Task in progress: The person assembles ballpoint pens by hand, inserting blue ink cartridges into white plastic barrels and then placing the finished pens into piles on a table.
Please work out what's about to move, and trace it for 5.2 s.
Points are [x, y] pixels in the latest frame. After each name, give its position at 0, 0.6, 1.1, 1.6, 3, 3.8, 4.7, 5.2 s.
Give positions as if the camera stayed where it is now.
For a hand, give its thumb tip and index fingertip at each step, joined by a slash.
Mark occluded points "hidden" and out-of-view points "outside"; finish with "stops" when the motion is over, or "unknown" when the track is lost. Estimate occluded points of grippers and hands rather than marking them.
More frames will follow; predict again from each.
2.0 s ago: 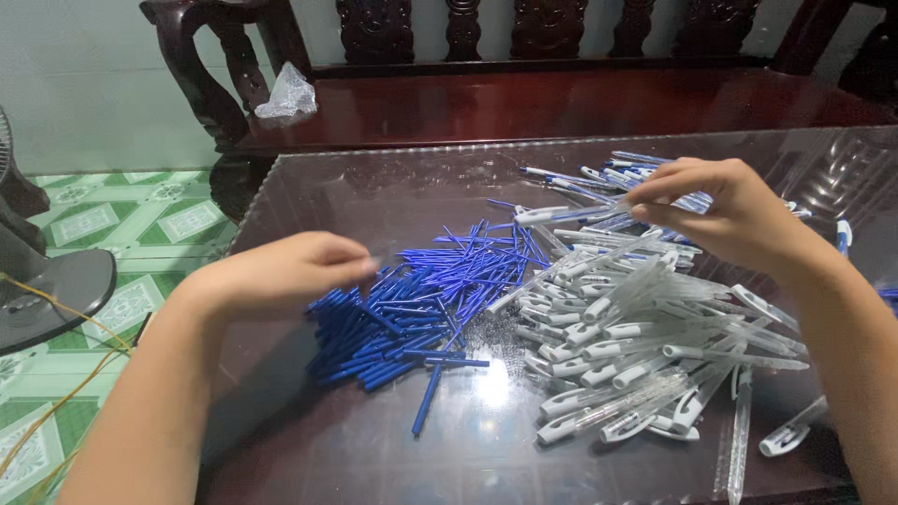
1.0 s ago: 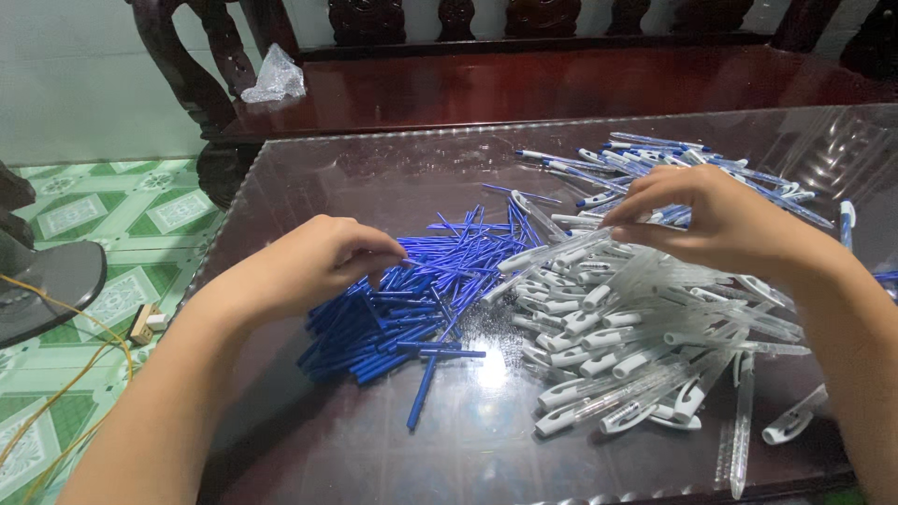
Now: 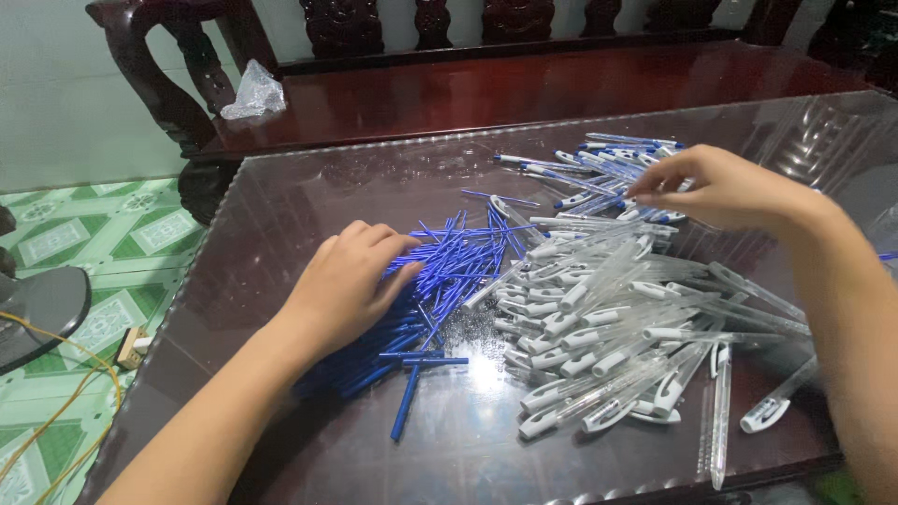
clear pen with white clip: hidden [656, 168] [557, 206] [506, 247] [532, 258] [593, 270] hidden hidden
clear pen with white clip: hidden hidden hidden hidden hidden hidden [714, 192] [551, 212]
left hand: [418, 270]/[418, 247] [414, 265]/[414, 252] [462, 281]/[464, 282] [423, 257]/[419, 289] [367, 294]/[364, 297] [396, 273]/[384, 241] [394, 282]/[381, 269] [417, 261]/[428, 235]
right hand: [640, 203]/[628, 202] [636, 170]/[624, 163] [603, 181]/[607, 164] [570, 246]/[551, 229] [583, 254]/[557, 240] [631, 256]/[630, 256] [715, 193]/[723, 189] [616, 212]/[598, 196]

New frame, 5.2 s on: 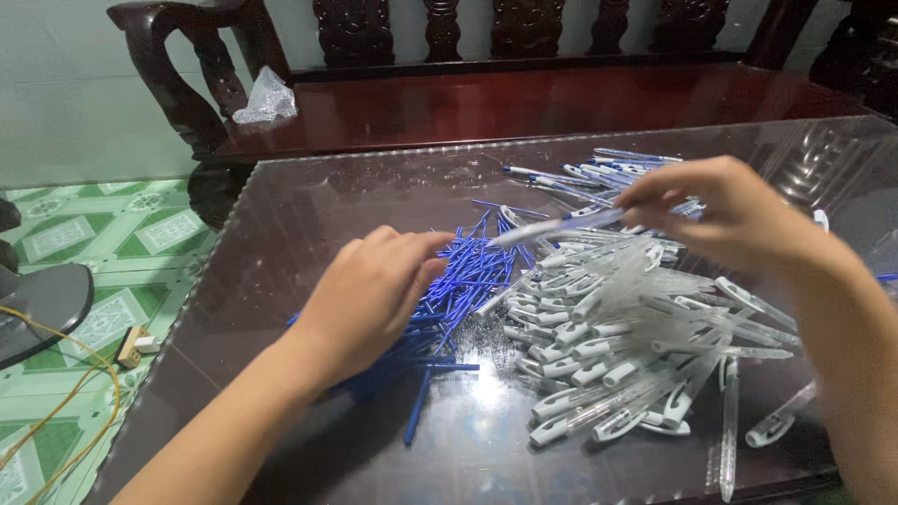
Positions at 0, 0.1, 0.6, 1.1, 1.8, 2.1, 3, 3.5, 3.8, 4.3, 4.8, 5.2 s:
clear pen with white clip: [568, 224] [533, 250] [524, 251] [507, 253] [485, 245] [552, 219] [563, 283] [604, 238] [618, 261] hidden hidden hidden
blue ink cartridge: hidden hidden hidden hidden [447, 242] [400, 237] [382, 285] [409, 240] [393, 215] hidden hidden hidden
left hand: [441, 267]/[450, 242] [454, 278]/[461, 265] [435, 264]/[407, 297] [428, 245]/[411, 293] [404, 218]/[387, 273] [356, 224]/[341, 276] [348, 262]/[312, 298] [385, 241]/[379, 254] [374, 213]/[361, 225] [376, 279]/[328, 310] [374, 267]/[330, 299] [372, 269]/[325, 297]
right hand: [633, 226]/[614, 210] [603, 250]/[584, 233] [590, 250]/[583, 237] [575, 252]/[564, 244] [556, 262]/[544, 245] [608, 229]/[596, 212] [606, 260]/[578, 246] [666, 213]/[651, 215] [670, 260]/[675, 269] [662, 215]/[657, 214] [681, 242]/[676, 234] [699, 248]/[673, 238]

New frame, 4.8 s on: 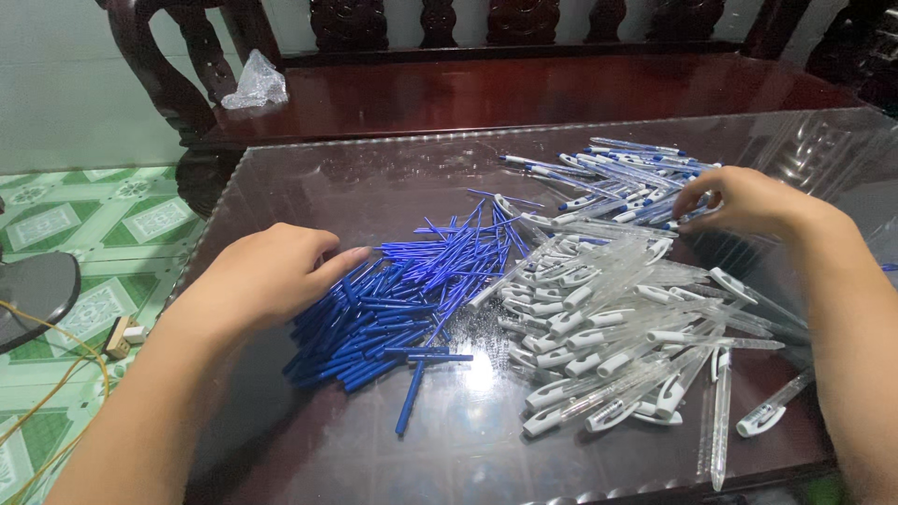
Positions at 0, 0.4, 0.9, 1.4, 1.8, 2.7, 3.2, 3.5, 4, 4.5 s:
clear pen with white clip: [697, 213] [699, 216] [685, 162] [543, 268] [530, 279] [538, 262] [534, 280] [606, 232] [565, 249] hidden
blue ink cartridge: hidden hidden hidden hidden hidden [385, 271] [377, 239] [404, 225] [387, 211] hidden
left hand: [368, 254]/[322, 287] [366, 257]/[317, 285] [371, 240]/[332, 261] [494, 305]/[474, 308] [491, 294]/[462, 316] [351, 257]/[312, 287] [344, 226]/[328, 270] [379, 226]/[370, 235] [366, 190]/[335, 229] [352, 267]/[325, 290]
right hand: [678, 231]/[673, 223] [696, 237]/[670, 226] [678, 175]/[683, 158] [540, 278]/[513, 255] [535, 292]/[513, 275] [558, 273]/[537, 263] [548, 285]/[521, 295] [606, 243]/[595, 227] [596, 261]/[583, 253] [690, 215]/[666, 204]

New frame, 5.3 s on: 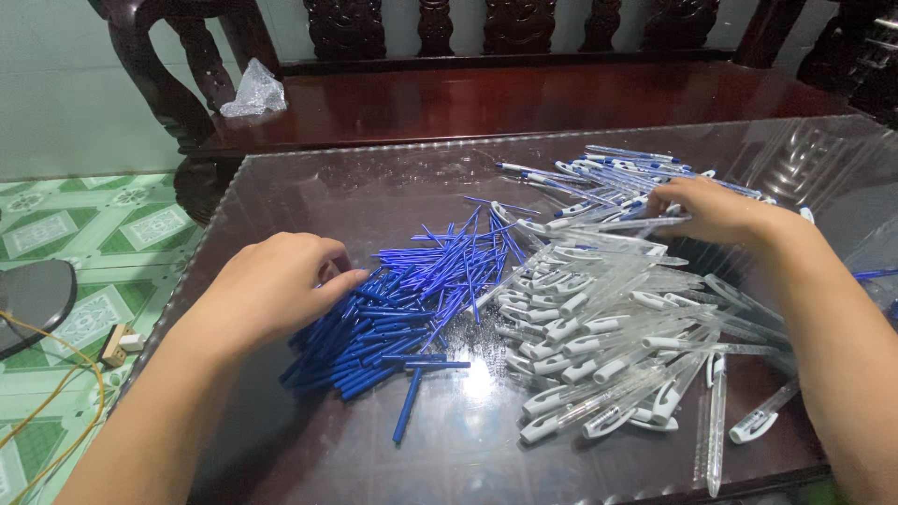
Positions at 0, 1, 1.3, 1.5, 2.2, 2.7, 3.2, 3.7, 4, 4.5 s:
clear pen with white clip: [645, 223] [571, 249] [520, 258] [519, 255] [555, 235] [524, 254] [549, 279] [573, 255] [583, 257] hidden
blue ink cartridge: hidden hidden hidden hidden [398, 310] [452, 278] [403, 296] hidden hidden hidden
left hand: [364, 278]/[326, 291] [470, 288]/[462, 296] [454, 263]/[415, 277] [438, 254]/[411, 284] [363, 307]/[329, 323] [431, 290]/[429, 300] [373, 298]/[381, 296] [377, 280]/[387, 279] [410, 264]/[406, 245] [401, 267]/[389, 265]
right hand: [652, 235]/[648, 222] [564, 272]/[570, 247] [564, 265]/[538, 257] [546, 266]/[534, 258] [582, 233]/[563, 231] [559, 258]/[535, 247] [580, 268]/[551, 260] [605, 247]/[580, 239] [619, 273]/[610, 264] [707, 214]/[721, 207]

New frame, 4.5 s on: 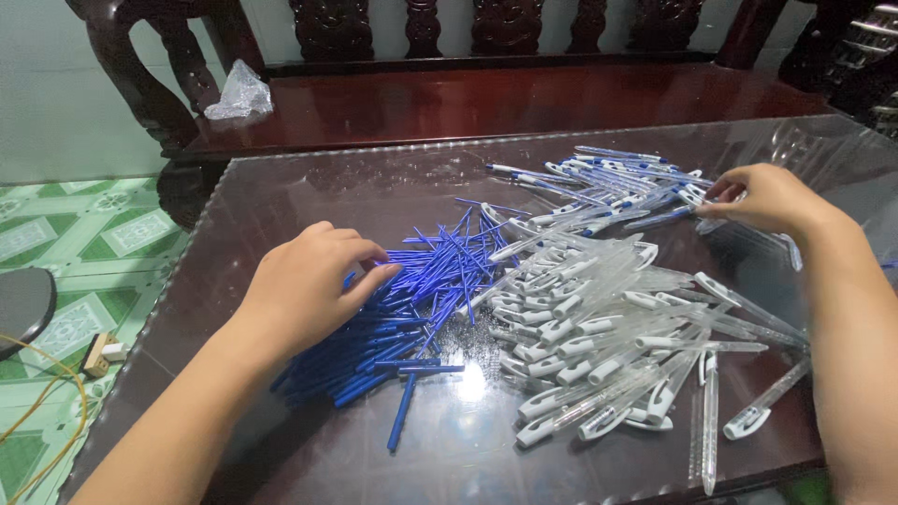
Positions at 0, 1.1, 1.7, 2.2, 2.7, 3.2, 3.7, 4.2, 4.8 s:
clear pen with white clip: [723, 210] [527, 300] [516, 301] [521, 283] [534, 275] [524, 279] [570, 244] [525, 285] [541, 291]
blue ink cartridge: hidden hidden hidden hidden [469, 279] [439, 283] [410, 287] [456, 301] [409, 303]
left hand: [394, 271]/[382, 269] [483, 325]/[449, 334] [466, 299]/[444, 314] [456, 271]/[426, 318] [445, 283]/[422, 301] [461, 283]/[429, 313] [378, 279]/[341, 313] [465, 319]/[454, 295] [382, 308]/[379, 310]
right hand: [695, 215]/[709, 208] [538, 303]/[513, 291] [511, 300]/[488, 305] [509, 285]/[487, 279] [532, 281]/[520, 283] [520, 290]/[501, 274] [561, 266]/[549, 243] [510, 304]/[499, 287] [541, 302]/[531, 294]

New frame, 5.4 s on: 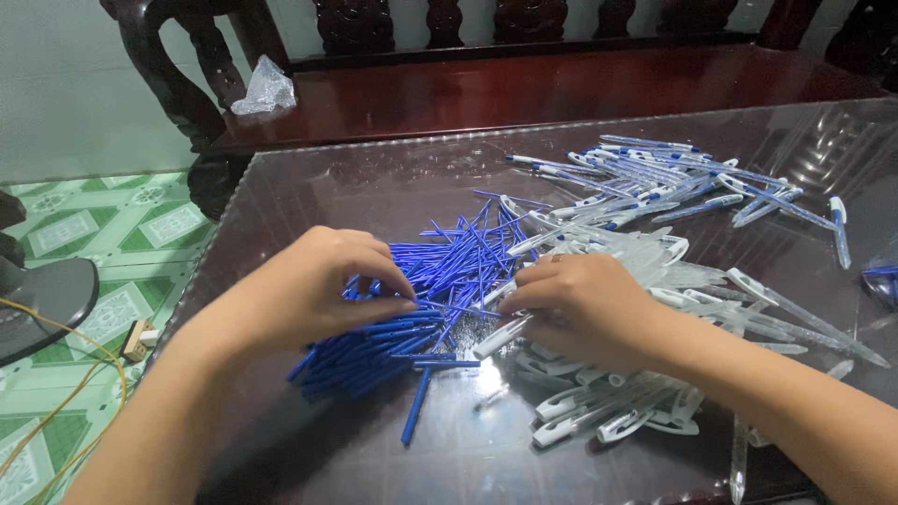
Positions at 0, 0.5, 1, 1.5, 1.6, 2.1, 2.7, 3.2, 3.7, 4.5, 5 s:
clear pen with white clip: [519, 327] [526, 319] [528, 295] hidden hidden hidden hidden hidden hidden hidden hidden
clear pen with white clip: hidden hidden hidden hidden hidden [777, 185] [646, 182] [544, 274] [552, 244] [532, 279] [532, 292]
blue ink cartridge: hidden hidden hidden hidden hidden hidden hidden [477, 280] [449, 266] [470, 292] [425, 306]
left hand: [411, 316]/[412, 305] [427, 302]/[429, 302] [397, 240]/[408, 227] [405, 266]/[402, 244] [405, 266]/[403, 251] [404, 273]/[399, 262] [442, 267]/[447, 246] [470, 299]/[459, 287] [414, 269]/[370, 296] [464, 301]/[448, 306] [400, 305]/[385, 317]
right hand: [534, 319]/[503, 320] [530, 316]/[510, 310] [516, 314]/[514, 297] [607, 255]/[586, 235] [651, 203]/[633, 190] [769, 185]/[784, 179] [641, 213]/[621, 198] [560, 287]/[533, 267] [553, 264]/[533, 245] [525, 295]/[507, 283] [542, 298]/[527, 293]

